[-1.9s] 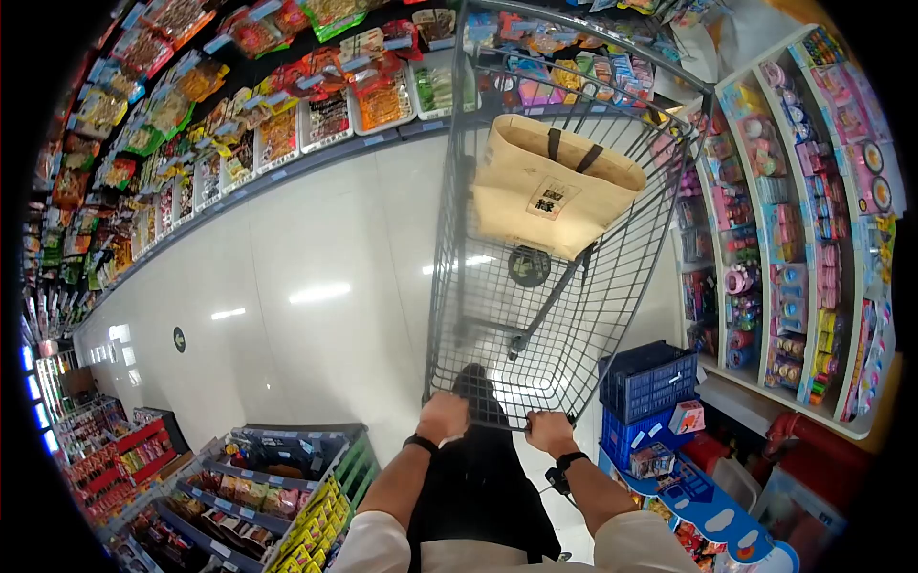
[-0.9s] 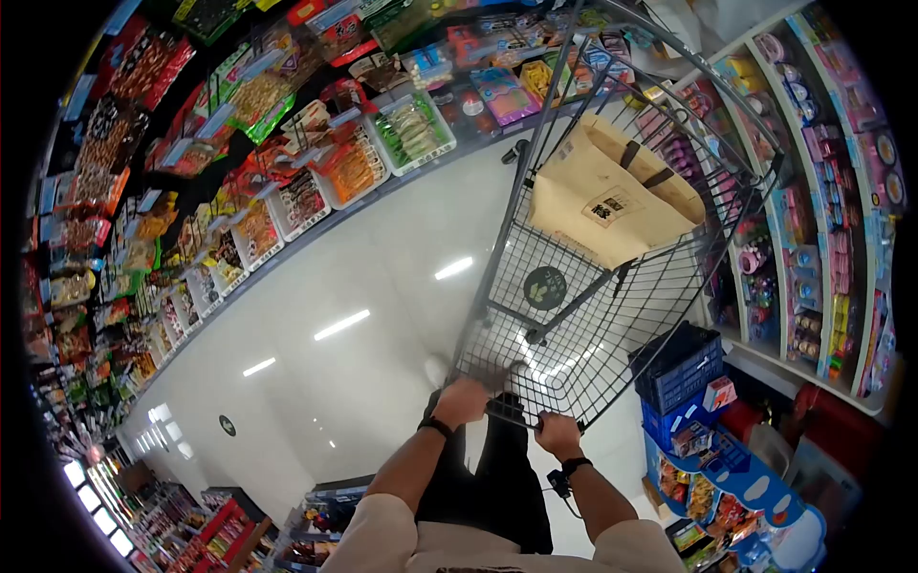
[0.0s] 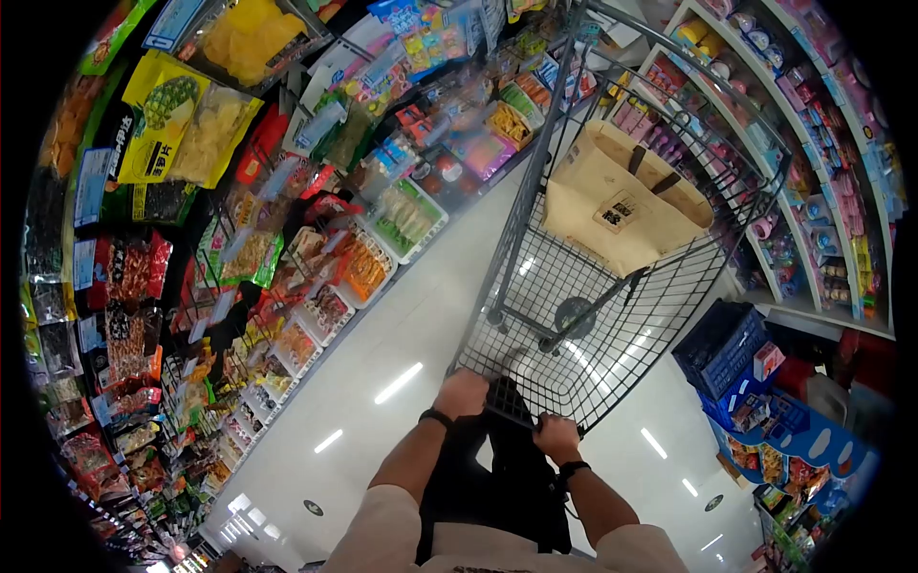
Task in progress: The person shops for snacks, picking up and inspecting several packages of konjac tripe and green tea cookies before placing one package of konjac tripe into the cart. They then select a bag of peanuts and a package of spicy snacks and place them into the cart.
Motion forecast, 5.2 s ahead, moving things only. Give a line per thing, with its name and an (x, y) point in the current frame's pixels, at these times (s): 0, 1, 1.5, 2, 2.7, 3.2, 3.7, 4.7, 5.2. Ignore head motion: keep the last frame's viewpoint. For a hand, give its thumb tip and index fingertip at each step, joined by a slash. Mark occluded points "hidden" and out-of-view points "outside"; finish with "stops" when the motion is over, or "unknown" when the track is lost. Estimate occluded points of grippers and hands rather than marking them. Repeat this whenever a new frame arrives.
gray wire shopping cart: (602, 258) (595, 244) (587, 242) (587, 226) (583, 237) (577, 247) stops
left hand: (481, 399)/(474, 398) (462, 373)/(456, 372) (451, 375)/(454, 367) (363, 430)/(363, 426) (341, 483)/(348, 481) (330, 473)/(337, 471) (339, 473)/(346, 471) (146, 412)/(141, 401) (120, 375)/(110, 365)
right hand: (538, 427)/(543, 424) (520, 407)/(525, 408) (512, 407)/(519, 405) (508, 417)/(515, 403) (496, 428)/(516, 414) (469, 430)/(477, 416) (415, 415)/(417, 406) (150, 354)/(147, 339) (125, 338)/(123, 314)

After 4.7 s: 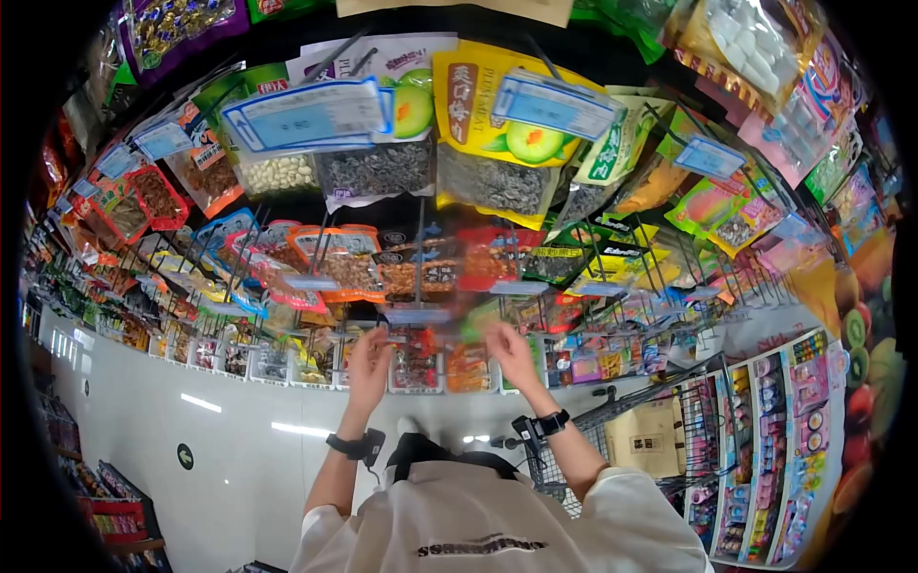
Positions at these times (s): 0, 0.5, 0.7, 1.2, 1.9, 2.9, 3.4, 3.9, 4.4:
brown bag of peanuts: (417, 269) (422, 267) (420, 268) (427, 330) (492, 438) (593, 510) (578, 496) (567, 490) (565, 486)
left hand: (388, 350)/(384, 333) (396, 294)/(382, 267) (388, 290)/(373, 264) (385, 325)/(384, 317) (478, 452)/(473, 426) (601, 515)/(606, 503) (587, 493)/(589, 489) (575, 490)/(576, 481) (571, 481)/(575, 469)
right hand: (489, 341)/(487, 326) (447, 288)/(459, 272) (447, 291)/(450, 280) (453, 341)/(455, 329) (526, 447)/(525, 434) (613, 530)/(618, 520) (589, 512)/(602, 504) (589, 503)/(595, 503) (576, 497)/(590, 502)

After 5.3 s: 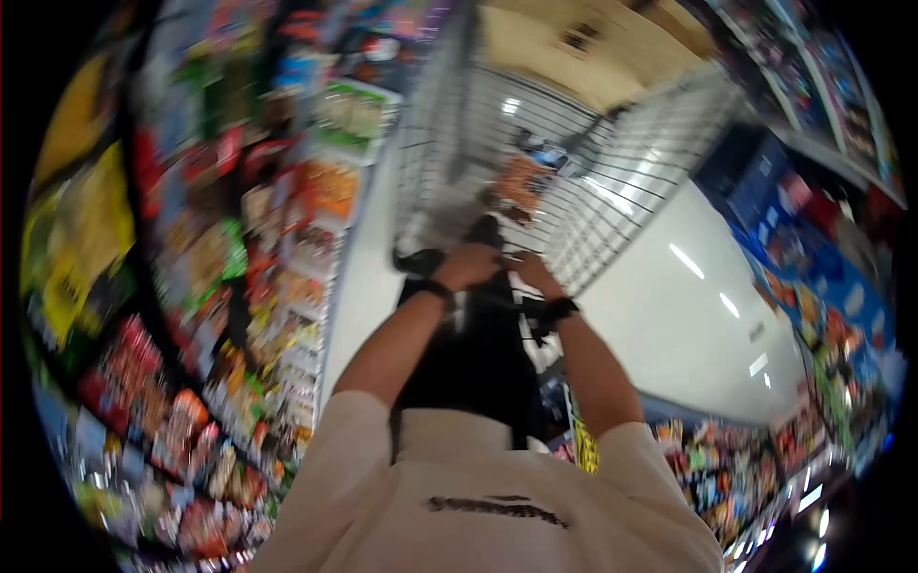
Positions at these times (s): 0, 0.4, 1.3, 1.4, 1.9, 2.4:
gray wire shopping cart: (552, 129) (505, 144) (265, 453) stops
left hand: (499, 267)/(496, 262) (407, 309)/(410, 302) (214, 420)/(210, 412) (194, 429)/(187, 421) (139, 404)/(133, 396) (147, 414)/(144, 406)
right hand: (503, 266)/(508, 262) (531, 297)/(526, 290) (208, 367)/(206, 353) (173, 391)/(167, 377) (115, 369)/(100, 355) (126, 385)/(121, 377)

